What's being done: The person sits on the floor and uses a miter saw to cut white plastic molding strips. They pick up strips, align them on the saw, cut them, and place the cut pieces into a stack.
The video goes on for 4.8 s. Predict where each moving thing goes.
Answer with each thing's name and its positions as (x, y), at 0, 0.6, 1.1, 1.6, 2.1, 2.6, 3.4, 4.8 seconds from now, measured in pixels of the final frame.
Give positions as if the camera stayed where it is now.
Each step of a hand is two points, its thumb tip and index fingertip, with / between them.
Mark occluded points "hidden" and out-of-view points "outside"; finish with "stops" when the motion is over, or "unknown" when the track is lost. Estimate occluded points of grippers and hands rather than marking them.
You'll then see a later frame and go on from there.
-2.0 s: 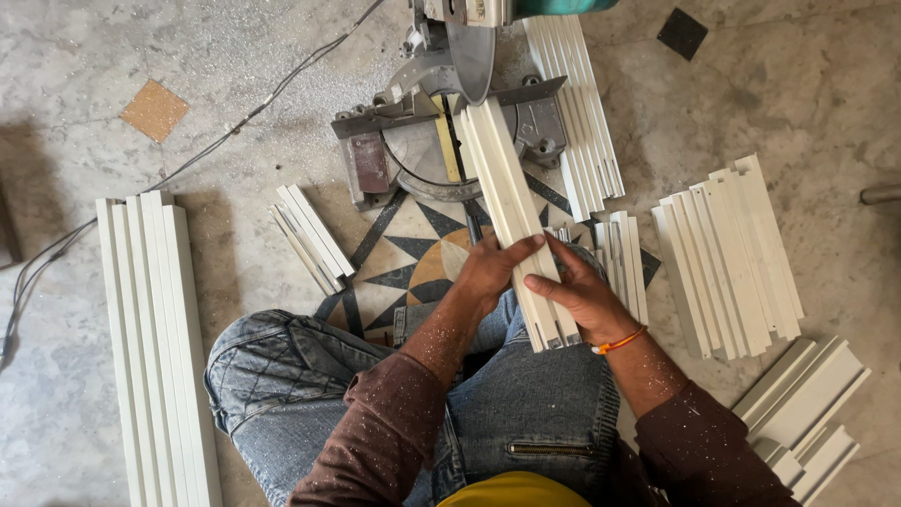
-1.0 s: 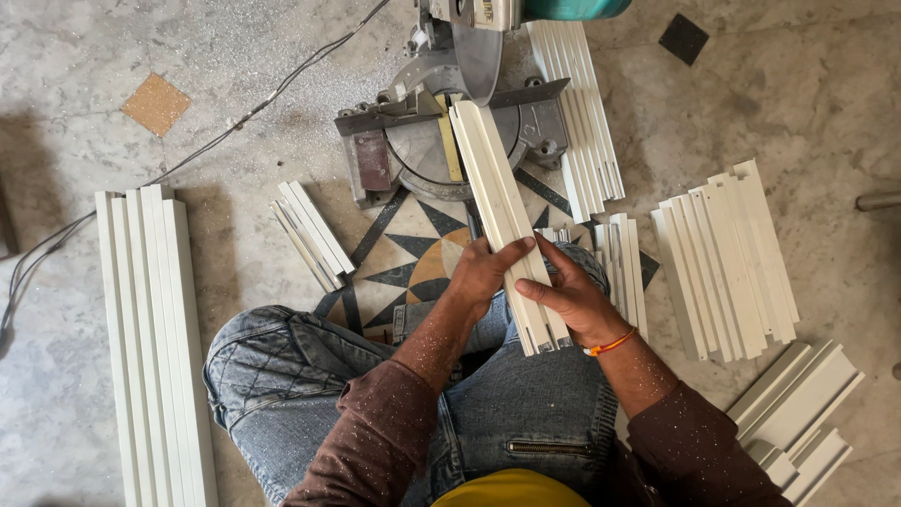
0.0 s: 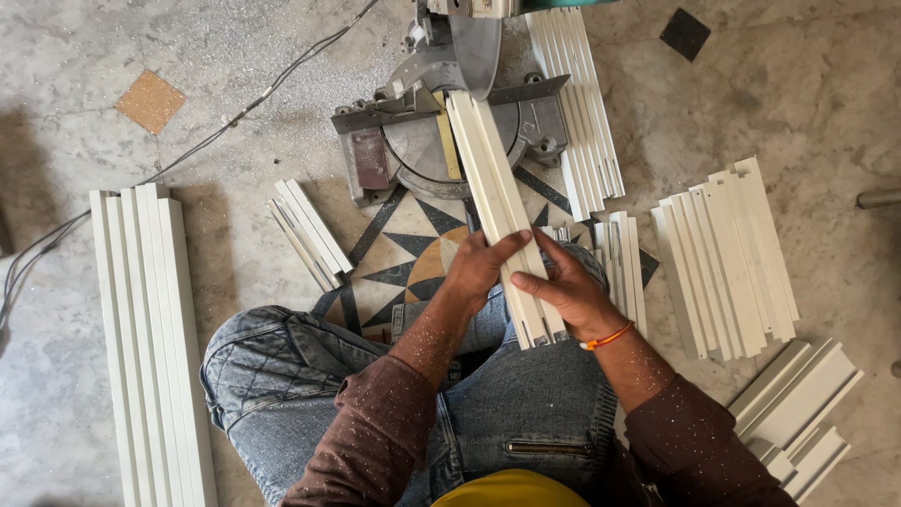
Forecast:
white grooved molding strip: (505, 220) (442, 244) (375, 180) (364, 150) (362, 141) (361, 133) (352, 128) (327, 109)
left hand: (524, 237)/(519, 238) (432, 295)/(418, 250) (348, 218)/(353, 146) (332, 180)/(331, 127) (329, 173)/(329, 119) (326, 162)/(327, 107) (311, 161)/(319, 107) (274, 143)/(269, 90)
right hand: (518, 276)/(521, 229) (481, 261)/(467, 248) (429, 169)/(419, 163) (426, 135)/(415, 133) (424, 125)/(416, 125) (423, 116)/(416, 116) (426, 110)/(414, 113) (426, 81)/(411, 92)

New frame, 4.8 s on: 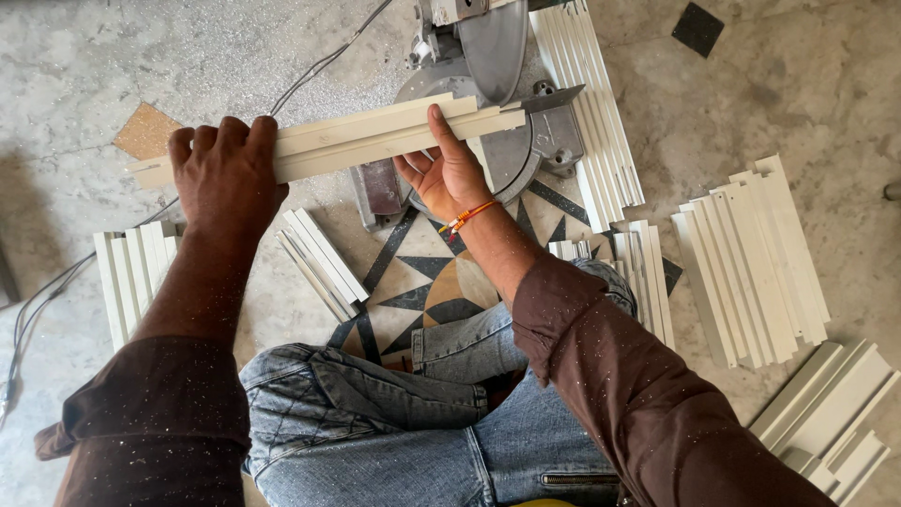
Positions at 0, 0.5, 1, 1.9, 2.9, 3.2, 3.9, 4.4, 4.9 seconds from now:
white grooved molding strip: (331, 145) (320, 163) (162, 246) (353, 289) (375, 190) (373, 185) (371, 181) (352, 185) (336, 183)
left hand: (276, 183)/(267, 129) (274, 196)/(263, 146) (290, 259)/(282, 244) (293, 307)/(293, 273) (319, 206)/(328, 191) (315, 199)/(325, 186) (313, 185)/(318, 177) (294, 190)/(303, 183) (244, 202)/(260, 190)
right hand: (437, 112)/(419, 120) (423, 131)/(402, 138) (335, 356)/(334, 355) (436, 271)/(414, 244) (452, 175)/(438, 164) (452, 167)/(438, 158) (452, 156)/(434, 152) (447, 162)/(432, 157) (450, 156)/(433, 149)

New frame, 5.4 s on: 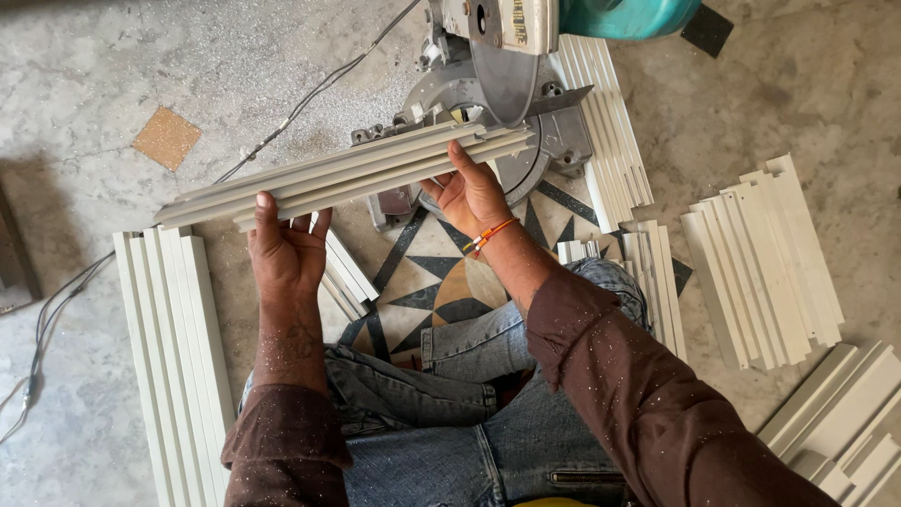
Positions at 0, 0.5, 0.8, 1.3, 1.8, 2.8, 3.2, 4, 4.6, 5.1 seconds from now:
white grooved molding strip: (346, 176) (344, 162) (344, 159) (342, 186) (459, 304) (750, 292) (712, 278) (699, 312) stops
white grooved molding strip: (718, 290) (718, 290) (718, 290) (718, 290) (718, 290) (718, 290) (718, 290) (724, 281) (731, 285) (586, 313)
left hand: (260, 196)/(273, 185) (257, 180)/(271, 171) (254, 179)/(273, 170) (262, 209)/(267, 193) (405, 316)/(408, 305) (582, 401)/(579, 390) (559, 397)/(560, 389) (551, 393)/(551, 386) (566, 395)/(565, 384) (619, 364)/(592, 334)
right hand: (456, 146)/(441, 141) (457, 131)/(438, 130) (456, 128)/(436, 127) (455, 161)/(435, 160) (516, 317)/(498, 279) (747, 347)/(784, 327) (709, 320)/(746, 298) (750, 348)/(782, 326) (758, 355)/(799, 335) (649, 426)/(678, 375)

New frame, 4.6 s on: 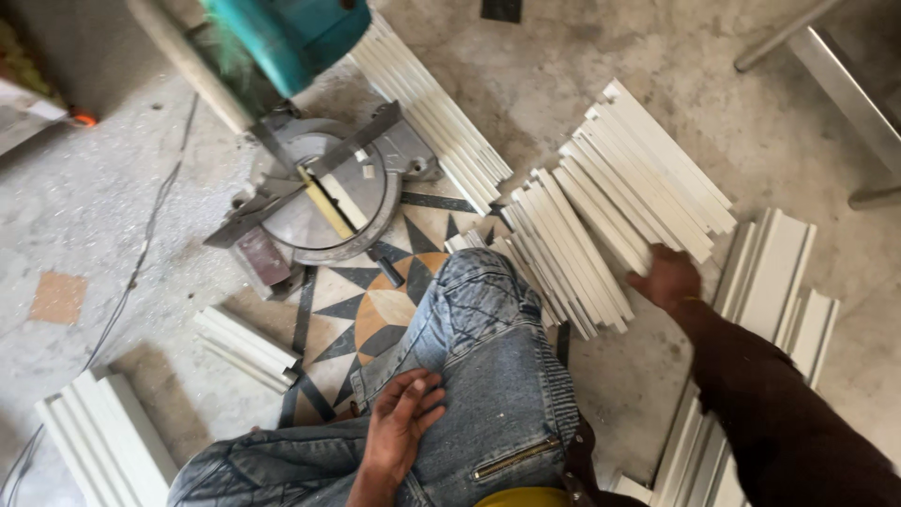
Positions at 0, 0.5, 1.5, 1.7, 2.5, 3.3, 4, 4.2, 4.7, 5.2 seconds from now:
white grooved molding strip: (605, 221) (445, 298) (381, 300) (380, 282) (374, 256) stops
left hand: (418, 383)/(426, 372) (434, 338)/(423, 317) (364, 300)/(371, 291) (366, 290)/(374, 286) stops
right hand: (627, 279)/(657, 248) (489, 385)/(494, 329) (374, 431)/(381, 337) (385, 394)/(401, 311) (379, 367)/(395, 289) (377, 363)/(390, 286) stops

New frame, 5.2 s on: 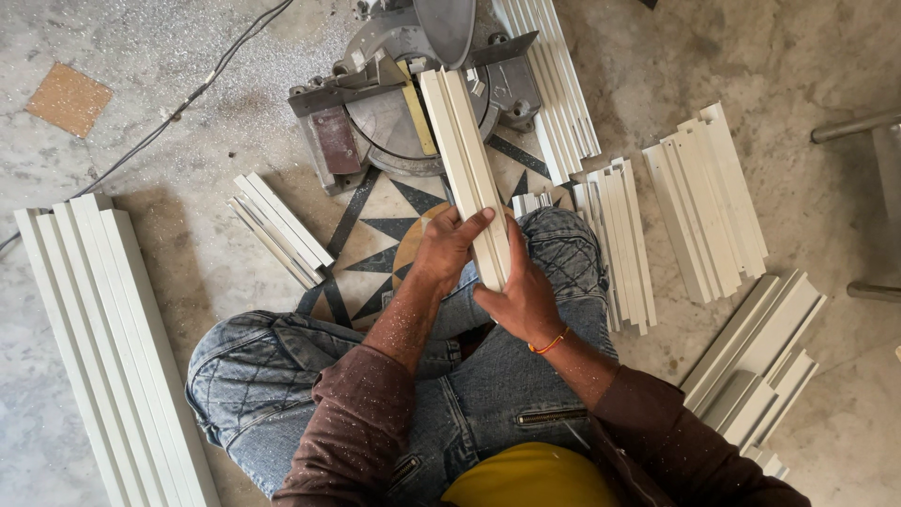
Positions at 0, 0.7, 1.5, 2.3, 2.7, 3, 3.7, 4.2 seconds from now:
white grooved molding strip: (469, 179) (471, 181) (490, 179) (486, 178) (488, 181) (486, 183) (485, 180) (484, 175)
left hand: (488, 211)/(489, 213) (491, 214)/(491, 218) (511, 212)/(508, 213) (509, 210)/(504, 213) (509, 213)/(505, 215) (507, 211)/(505, 215) stops
right hand: (479, 288)/(514, 214) (483, 292)/(517, 216) (501, 290)/(534, 215) stops

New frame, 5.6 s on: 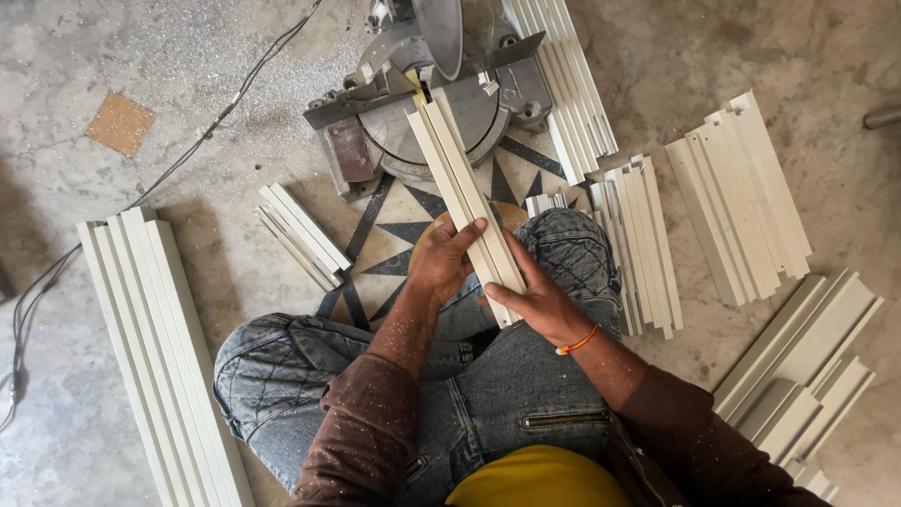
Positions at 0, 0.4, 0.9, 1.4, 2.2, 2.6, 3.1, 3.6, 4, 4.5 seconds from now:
white grooved molding strip: (469, 214) (473, 198) (475, 190) (475, 184) (484, 192) (492, 187) (493, 183) (494, 181) (496, 178) (483, 209)
left hand: (479, 221)/(486, 225) (487, 207)/(487, 210) (490, 196)/(490, 201) (491, 189)/(492, 194) (499, 195)/(499, 201) (506, 189)/(504, 198) (508, 184)/(505, 192) (509, 180)/(505, 188) (509, 179)/(506, 187) (494, 205)/(488, 211)
right hand: (489, 289)/(498, 228) (493, 267)/(501, 213) (497, 254)/(501, 205) (498, 251)/(508, 196) (507, 254)/(514, 205) (514, 247)/(520, 199) (518, 241)/(521, 193) (520, 238)/(523, 188) (523, 238)/(526, 188) (501, 271)/(512, 215)

